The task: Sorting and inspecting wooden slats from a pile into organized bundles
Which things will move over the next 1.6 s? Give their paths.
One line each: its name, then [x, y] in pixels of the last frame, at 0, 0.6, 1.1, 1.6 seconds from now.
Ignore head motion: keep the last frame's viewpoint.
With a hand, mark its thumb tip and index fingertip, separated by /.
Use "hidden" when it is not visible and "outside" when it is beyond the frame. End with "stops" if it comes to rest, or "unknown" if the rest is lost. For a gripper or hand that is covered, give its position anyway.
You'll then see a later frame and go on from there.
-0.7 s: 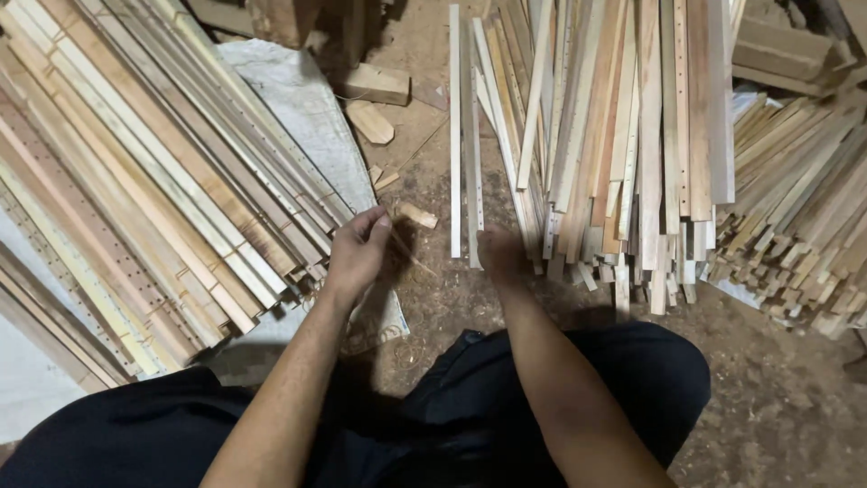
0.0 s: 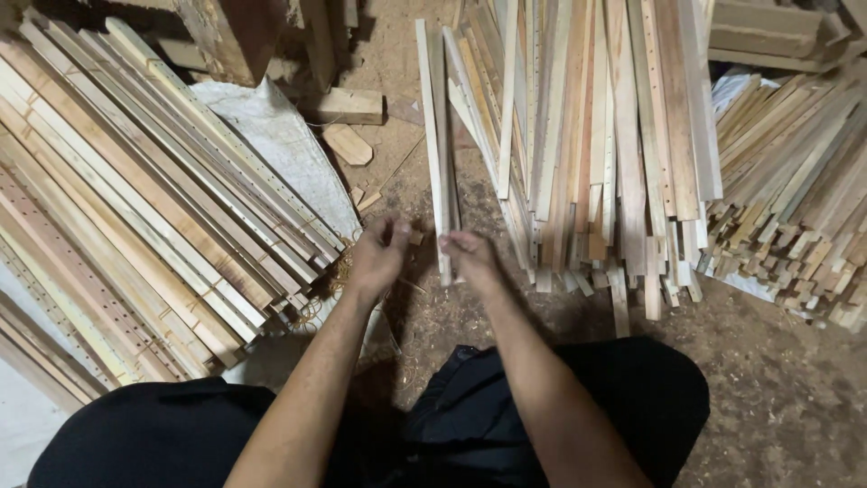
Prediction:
pale wooden slat with drilled holes: [432, 152] [368, 161] [371, 163] [330, 139]
grey-green wooden slat: [447, 142] [444, 148] [434, 155] [362, 129]
left hand: [408, 230]/[403, 217] [371, 215]/[387, 212] [362, 222]/[381, 220] [329, 254]/[345, 227]
right hand: [442, 247]/[446, 241] [456, 245]/[463, 248] [454, 235]/[438, 262] [351, 328]/[351, 283]

